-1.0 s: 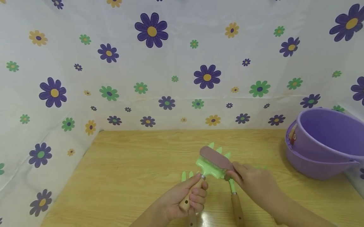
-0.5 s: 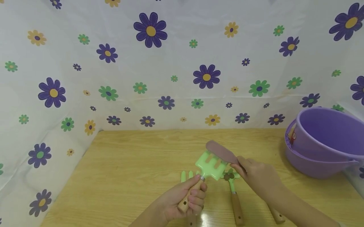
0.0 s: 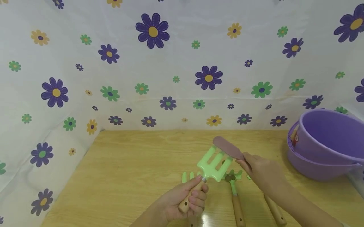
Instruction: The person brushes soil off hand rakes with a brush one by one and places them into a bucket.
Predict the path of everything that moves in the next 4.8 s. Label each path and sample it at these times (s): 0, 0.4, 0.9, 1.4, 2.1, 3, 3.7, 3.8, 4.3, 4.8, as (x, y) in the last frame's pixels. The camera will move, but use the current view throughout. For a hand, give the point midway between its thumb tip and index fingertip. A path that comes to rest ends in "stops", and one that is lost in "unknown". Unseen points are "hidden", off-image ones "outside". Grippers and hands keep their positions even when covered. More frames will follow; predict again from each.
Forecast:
green hand fork with wooden handle: (204, 178) (204, 178) (204, 177) (205, 177) (205, 177) (213, 180) (228, 170) (232, 164) (256, 145) (295, 135)
mauve cleaning brush: (238, 154) (244, 149) (240, 153) (224, 170) (228, 166) (248, 158) (288, 177) (295, 183) (319, 196) (325, 205)
left hand: (195, 177) (195, 177) (196, 176) (197, 175) (197, 176) (203, 179) (217, 169) (220, 166) (243, 152) (277, 140)
right hand: (232, 158) (239, 157) (236, 162) (221, 172) (223, 170) (242, 162) (280, 178) (284, 182) (307, 195) (311, 203)

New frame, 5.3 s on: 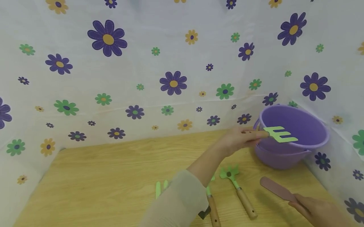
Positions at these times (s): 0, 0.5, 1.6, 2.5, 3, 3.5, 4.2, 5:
green hand fork with wooden handle: (267, 134) (285, 133) stops
green hand fork with wooden handle: (162, 189) (162, 189) (162, 189) (162, 212) (160, 216) (155, 207) (157, 193) (161, 182)
mauve cleaning brush: (287, 195) (283, 194) (267, 178) (237, 172) (228, 175) (226, 175) (206, 164) (187, 175)
small brown soil disc: hidden hidden (160, 203) (160, 203) (160, 203) (156, 194) (163, 177) hidden
small brown soil disc: (171, 201) (171, 201) (171, 201) (171, 201) (171, 201) (167, 197) (173, 184) hidden
left hand: (252, 135) (247, 131) (184, 166) (160, 213) (158, 215) (157, 212) (156, 194) (164, 185)
right hand: (275, 196) (271, 194) (257, 180) (231, 173) (222, 175) (220, 175) (202, 168) (184, 178)

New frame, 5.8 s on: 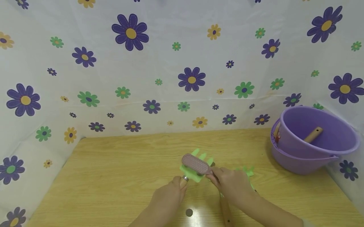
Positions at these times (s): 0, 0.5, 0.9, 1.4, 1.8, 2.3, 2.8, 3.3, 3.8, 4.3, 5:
green hand fork with wooden handle: (185, 178) (183, 182) (180, 185) (179, 184) (180, 180) (181, 178) (181, 179) (181, 181) (181, 183) (180, 183) (181, 178)
mauve cleaning brush: (206, 169) (209, 164) (214, 159) (215, 156) (206, 165) (199, 176) (201, 175) (208, 168) (212, 164) (219, 158) (207, 163)
small brown soil disc: hidden (189, 161) (194, 155) (194, 150) (195, 145) stops
small brown soil disc: hidden (202, 169) (206, 164) (196, 174) (187, 183) stops
left hand: (178, 182) (174, 185) (171, 188) (170, 187) (171, 185) (172, 182) (172, 182) (171, 183) (171, 183) (171, 185) (171, 182)
right hand: (202, 170) (205, 166) (209, 162) (210, 161) (201, 167) (196, 179) (197, 177) (204, 172) (209, 169) (214, 165) (203, 168)

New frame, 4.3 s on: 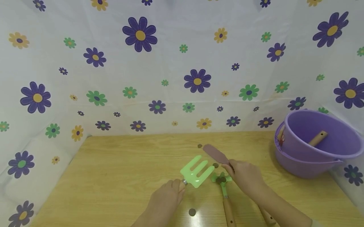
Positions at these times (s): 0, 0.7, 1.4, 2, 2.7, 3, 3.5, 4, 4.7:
mauve cleaning brush: (223, 159) (211, 163) (203, 176) (208, 173) (214, 166) (216, 164) (220, 158) (206, 172) (208, 178)
right hand: (219, 165) (207, 168) (199, 178) (203, 175) (211, 169) (212, 167) (214, 163) (204, 175) (204, 180)

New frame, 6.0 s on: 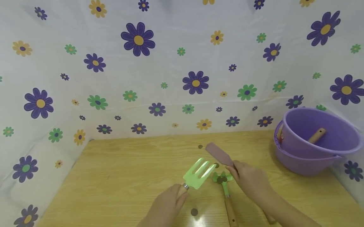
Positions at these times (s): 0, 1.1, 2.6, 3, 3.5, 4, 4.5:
mauve cleaning brush: (227, 160) (208, 174) (211, 171) (214, 164) (218, 158) (212, 165) (205, 182)
right hand: (221, 165) (207, 177) (207, 172) (209, 167) (213, 161) (209, 168) (204, 184)

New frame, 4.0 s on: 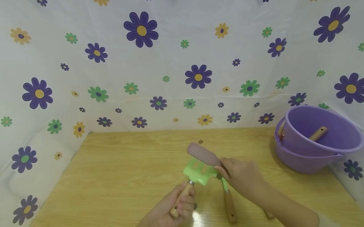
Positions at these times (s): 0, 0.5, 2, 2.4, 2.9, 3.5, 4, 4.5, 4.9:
mauve cleaning brush: (214, 160) (206, 176) (215, 160) (218, 157) (222, 154) (218, 158) (209, 172) (207, 178) (209, 171)
right hand: (211, 162) (205, 178) (212, 163) (214, 160) (217, 157) (214, 163) (206, 174) (204, 180) (206, 174)

